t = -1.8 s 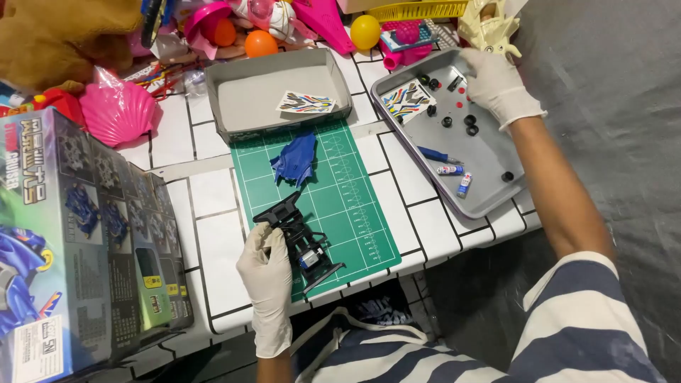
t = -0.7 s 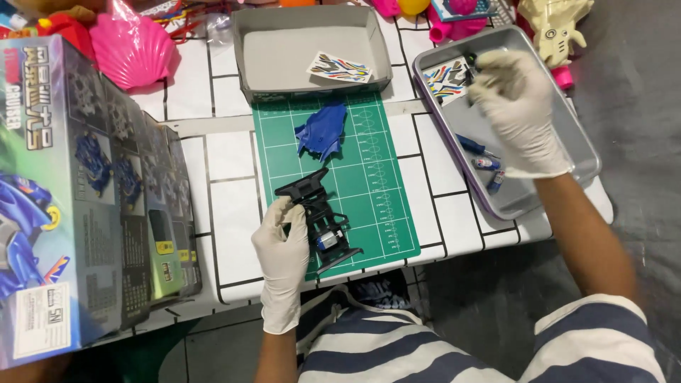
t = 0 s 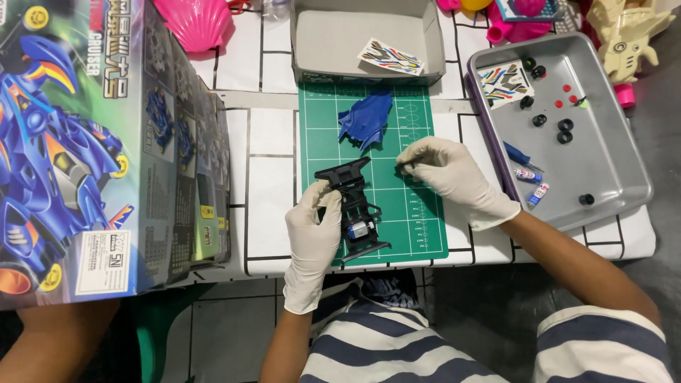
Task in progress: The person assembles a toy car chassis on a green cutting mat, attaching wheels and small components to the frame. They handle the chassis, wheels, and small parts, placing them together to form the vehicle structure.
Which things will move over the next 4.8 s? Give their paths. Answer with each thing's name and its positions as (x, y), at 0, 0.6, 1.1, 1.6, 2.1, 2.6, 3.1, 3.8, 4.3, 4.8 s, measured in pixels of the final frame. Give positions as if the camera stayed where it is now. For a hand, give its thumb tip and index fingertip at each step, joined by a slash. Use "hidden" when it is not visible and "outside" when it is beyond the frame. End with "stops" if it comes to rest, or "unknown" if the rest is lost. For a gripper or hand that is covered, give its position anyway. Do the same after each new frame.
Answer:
black toy car chassis: (354, 211) (356, 210) (357, 210) (358, 200) (360, 206) (356, 213) (359, 214) (368, 216) (377, 211) (382, 213)
small black plastic chassis cover: (403, 169) (406, 183) (406, 186) (408, 196) (362, 185) (356, 190) (362, 192) (368, 200) (377, 205) (383, 210)
left hand: (332, 194)/(331, 184) (333, 195)/(333, 184) (336, 200)/(335, 178) (344, 192)/(336, 160) (347, 200)/(343, 170) (346, 191)/(344, 180) (349, 190)/(348, 181) (354, 203)/(353, 193) (362, 207)/(362, 192) (370, 207)/(371, 194)
right hand: (403, 169)/(401, 158) (431, 175)/(411, 166) (418, 188)/(409, 179) (416, 200)/(407, 186) (377, 187)/(372, 179) (365, 187)/(362, 178) (369, 195)/(369, 187) (365, 198)/(375, 199) (381, 197)/(391, 203) (387, 214)/(389, 205)

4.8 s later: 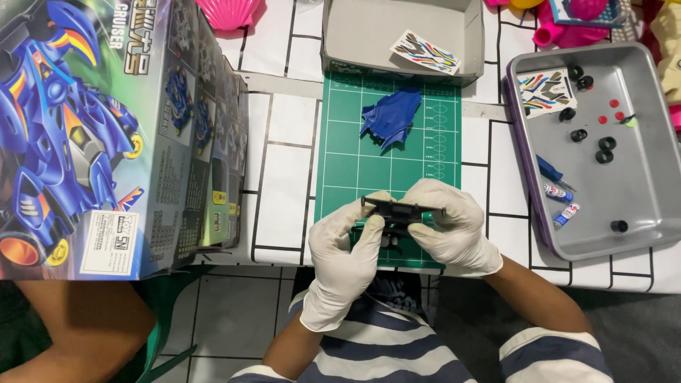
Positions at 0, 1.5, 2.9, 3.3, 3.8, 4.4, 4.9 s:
black toy car chassis: (396, 220) (368, 202) (364, 211) stops
black toy tire: (604, 156) (604, 156) (604, 156) (604, 156) (604, 156) (621, 152) (595, 132)
left hand: (384, 212)/(386, 199) (362, 190)/(354, 172) (354, 215)/(343, 184) stops
right hand: (401, 221)/(404, 211) (495, 140)/(494, 138) (647, 139)/(636, 139) (645, 138)/(638, 129) (630, 145)/(623, 135) (617, 163)/(614, 147) (602, 144)/(588, 125)

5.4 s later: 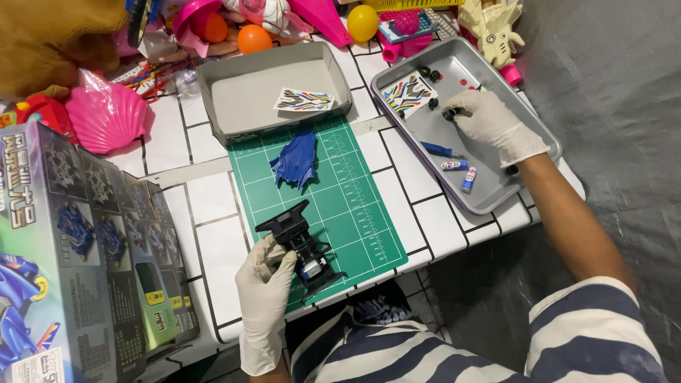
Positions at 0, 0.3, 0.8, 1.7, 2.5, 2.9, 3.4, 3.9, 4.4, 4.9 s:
black toy tire: (455, 111) (457, 108) (455, 112) (451, 115) (465, 121) (470, 122) (476, 117) (502, 114) (493, 126) (494, 130)
black toy wheel hub: (448, 115) (449, 115) (447, 116) (445, 116) (460, 124) (465, 126) (455, 126) stops
right hand: (459, 116)/(441, 112) (462, 112)/(448, 102) (458, 117)/(436, 110) (453, 118)/(438, 109) (468, 128)/(455, 116) (472, 132)/(460, 123) (478, 127)/(466, 114) (505, 124)/(497, 101) (496, 133)/(485, 120) (501, 136)/(483, 123)

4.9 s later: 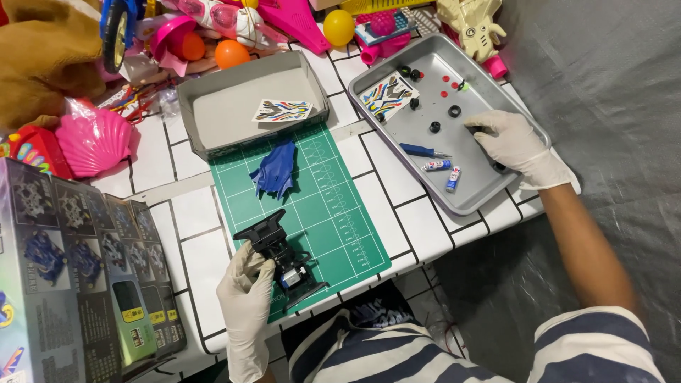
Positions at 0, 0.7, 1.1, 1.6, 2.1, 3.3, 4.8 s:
black toy tire: (476, 129) (474, 128) (473, 127) (471, 130) (472, 130) (470, 130) (465, 106)
right hand: (482, 134)/(463, 123) (478, 131)/(464, 122) (477, 130)/(463, 121) (476, 132)/(462, 124) (476, 134)/(463, 124) (473, 134)/(465, 121) (466, 113)/(454, 102)

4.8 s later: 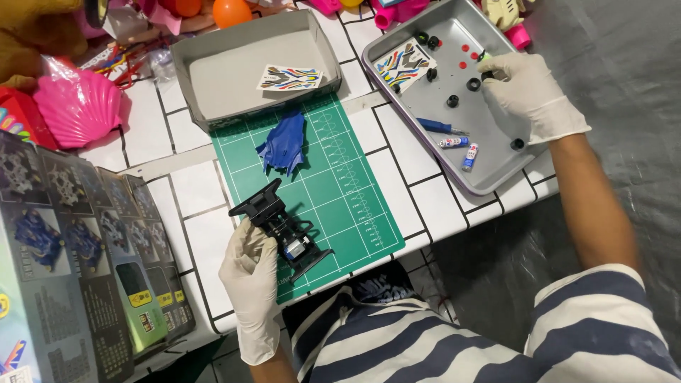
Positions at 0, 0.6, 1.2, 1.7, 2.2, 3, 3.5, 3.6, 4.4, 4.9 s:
black toy tire: (488, 76) (456, 100) (452, 107) (461, 96) (471, 83) (495, 127) (491, 86) (494, 78) (487, 95) (482, 109)
black toy wheel hub: (452, 101) (452, 102) (451, 108) (460, 97) (471, 83) (494, 126) (491, 85) (494, 78) (487, 95) (482, 109)
right hand: (489, 83)/(477, 71) (459, 105)/(445, 92) (461, 107)/(446, 101) (454, 110)/(445, 105) (477, 86)/(463, 74) (477, 128)/(484, 110) (473, 92)/(479, 74) (478, 90)/(484, 60) (476, 104)/(472, 85) (473, 115)/(475, 107)

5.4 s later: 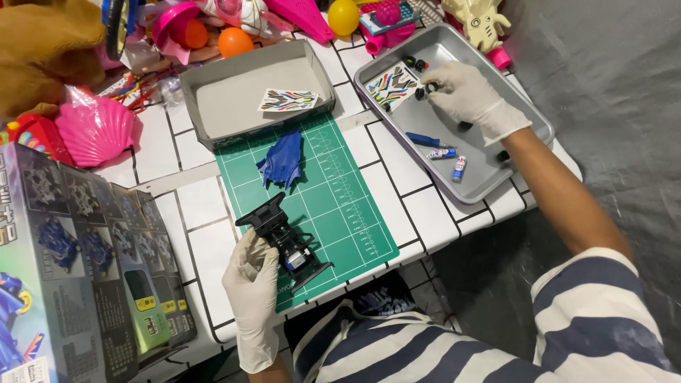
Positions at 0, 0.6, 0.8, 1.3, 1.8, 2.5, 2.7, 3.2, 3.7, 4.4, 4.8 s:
black toy tire: (430, 87) (428, 122) (430, 112) (437, 112) (431, 119) (427, 121) hidden hidden hidden (454, 110) hidden
black toy wheel hub: (419, 94) (422, 123) (425, 119) (430, 118) (429, 120) (426, 122) hidden hidden hidden (453, 111) hidden
right hand: (433, 93)/(420, 83) (431, 124)/(419, 121) (434, 116)/(422, 106) (440, 120)/(433, 109) (434, 125)/(426, 119) (439, 126)/(441, 136) (443, 133)/(439, 141) (421, 152)/(437, 137) (419, 157)/(440, 131) (481, 125)/(458, 121) (451, 126)/(445, 130)

